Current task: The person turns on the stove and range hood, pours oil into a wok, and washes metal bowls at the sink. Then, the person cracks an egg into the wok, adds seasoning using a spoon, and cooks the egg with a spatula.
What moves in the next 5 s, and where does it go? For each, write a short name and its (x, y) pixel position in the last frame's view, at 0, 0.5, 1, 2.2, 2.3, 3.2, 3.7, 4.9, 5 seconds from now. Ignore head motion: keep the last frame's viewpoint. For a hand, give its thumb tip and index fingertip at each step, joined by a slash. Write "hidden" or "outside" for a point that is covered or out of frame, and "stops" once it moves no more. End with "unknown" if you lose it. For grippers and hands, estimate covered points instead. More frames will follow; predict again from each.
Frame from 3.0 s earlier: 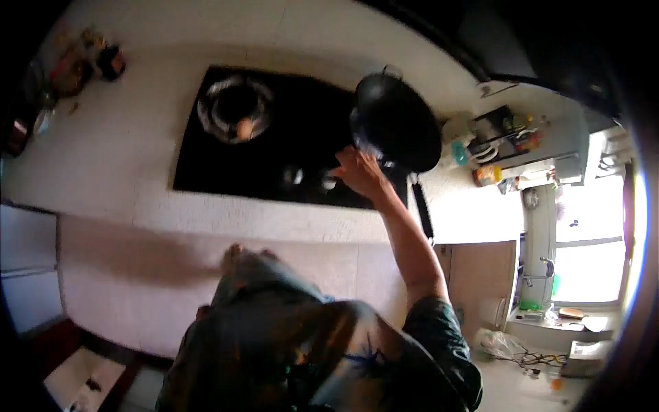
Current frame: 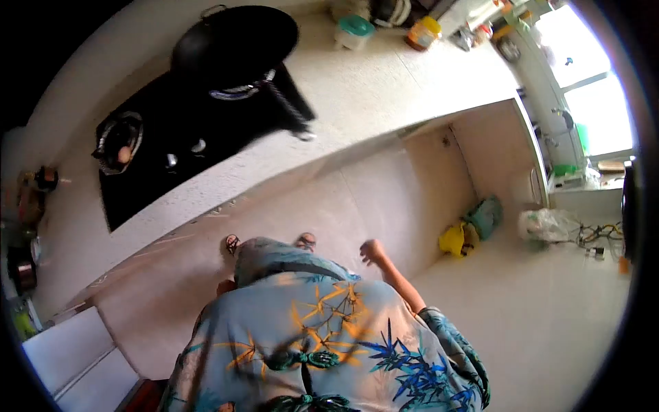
wooden-handled metal spatula: hidden hidden hidden hidden hidden (399, 160) (364, 60) (269, 78) (257, 80)
right hand: (360, 253)/(359, 255) (399, 209)/(396, 209) (411, 158)/(406, 159) (409, 160)/(407, 164) (409, 155)/(409, 157) (424, 157)/(422, 152) (431, 97)/(413, 79) (391, 28)/(374, 26) (405, 16)/(397, 15)

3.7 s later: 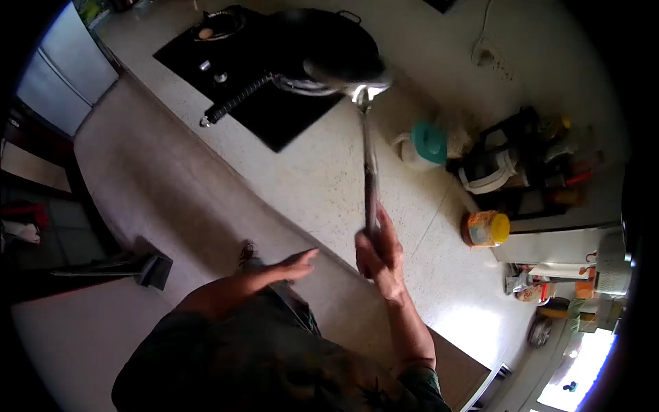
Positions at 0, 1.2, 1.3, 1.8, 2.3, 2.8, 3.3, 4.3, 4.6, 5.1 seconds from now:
wooden-handled metal spatula: (369, 154) (259, 68) (254, 62) (245, 65) stops
glass oil jug with white lid and handle: (488, 170) (488, 170) (488, 170) (490, 173) (485, 182) (462, 135) (365, 54) (353, 34) (349, 31) (348, 30)
left hand: (311, 270)/(314, 253) (204, 85)/(224, 97) (197, 75)/(214, 89) (169, 93)/(176, 101) (179, 213)/(182, 218) (183, 211)/(186, 216) (174, 225)/(177, 228) (169, 223)/(173, 226) stops
right hand: (359, 247)/(372, 212) (419, 141)/(415, 132) (474, 173)/(471, 167) (511, 176)/(501, 178) (506, 191)/(495, 197) (519, 152)/(507, 175) (413, 19)/(429, 45) (353, 2)/(380, 7) (349, 3)/(376, 3) (345, 1)/(372, 6)

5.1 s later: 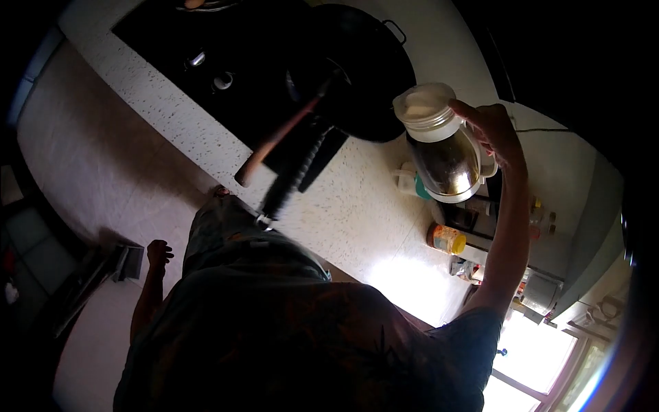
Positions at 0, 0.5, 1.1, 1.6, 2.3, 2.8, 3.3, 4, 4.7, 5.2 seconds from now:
glass oil jug with white lid and handle: (441, 144) (445, 141) (450, 141) (443, 148) (446, 138) (446, 151) (429, 170) (408, 177) (420, 183) (454, 240)
left hand: (163, 241)/(166, 243) (163, 243)/(166, 244) (162, 245)/(165, 246) (161, 245)/(163, 245) (159, 243)/(161, 243) (158, 239)/(161, 240) (156, 238)/(159, 239) (155, 237)/(158, 239) (162, 242)/(163, 242) (177, 244)/(174, 241)
right hand: (455, 106)/(474, 131) (456, 104)/(471, 126) (458, 101)/(483, 126) (453, 108)/(478, 134) (489, 113)/(487, 140) (514, 157)/(500, 178) (489, 181)/(473, 199) (459, 186)/(444, 199) (468, 212)/(450, 223) (476, 267)/(465, 267)

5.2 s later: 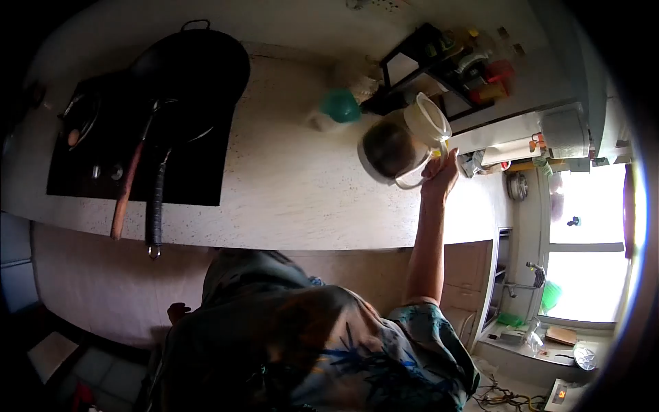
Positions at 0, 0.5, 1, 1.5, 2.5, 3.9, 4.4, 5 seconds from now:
glass oil jug with white lid and handle: (403, 141) (413, 113) (402, 95) (403, 93) (403, 93) hidden hidden hidden
left hand: (188, 306)/(186, 305) (217, 312)/(216, 313) (234, 320)/(233, 323) (231, 322)/(230, 324) (356, 276)/(352, 277) (469, 247)/(465, 248) (468, 250)/(465, 253) (476, 243)/(473, 246)
right hand: (458, 151)/(442, 160) (443, 122)/(432, 128) (422, 98)/(411, 102) (401, 218)/(394, 223) (430, 304)/(425, 306) (524, 198)/(524, 201) (527, 193)/(527, 195) (531, 202)/(529, 204)

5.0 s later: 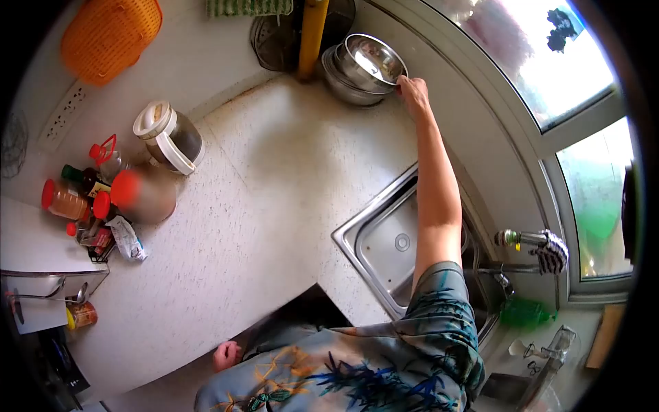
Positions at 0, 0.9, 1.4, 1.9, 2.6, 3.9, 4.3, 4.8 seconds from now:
small steel bowl: (372, 62) (292, 307) (248, 297) (221, 290) (211, 305) (200, 314) stops
medium steel bowl: (352, 76) (352, 76) (352, 76) (363, 63) (380, 60) (421, 312) (449, 288) (480, 255)
left hand: (231, 343)/(235, 345) (245, 332)/(256, 331) (230, 321)/(235, 321) (212, 318)/(218, 317) (204, 331)/(210, 330) (384, 326)/(373, 308) (420, 281)/(411, 283) (457, 247)/(446, 252)
right hand: (401, 80)/(401, 90) (335, 295)/(345, 295) (387, 180)/(388, 192) (378, 74)/(384, 83) (399, 88)/(397, 97) (433, 321)/(429, 324) (485, 304)/(481, 308) (512, 289)/(510, 294)

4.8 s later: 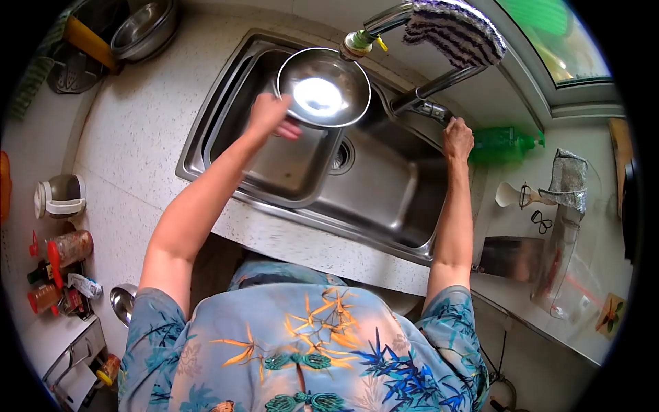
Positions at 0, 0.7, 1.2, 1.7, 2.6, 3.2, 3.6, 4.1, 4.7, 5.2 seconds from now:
medium steel bowl: (323, 88) (301, 103) (313, 119) (379, 150) (323, 95) (309, 102) (307, 105) stops
left hand: (290, 98)/(290, 112) (270, 107)/(266, 124) (279, 121)/(275, 130) (329, 134)/(346, 108) (288, 103)/(287, 119) (278, 109)/(275, 125) (272, 110)/(276, 120) (276, 112)/(281, 123) (273, 114)/(280, 123) (272, 117)/(277, 122)

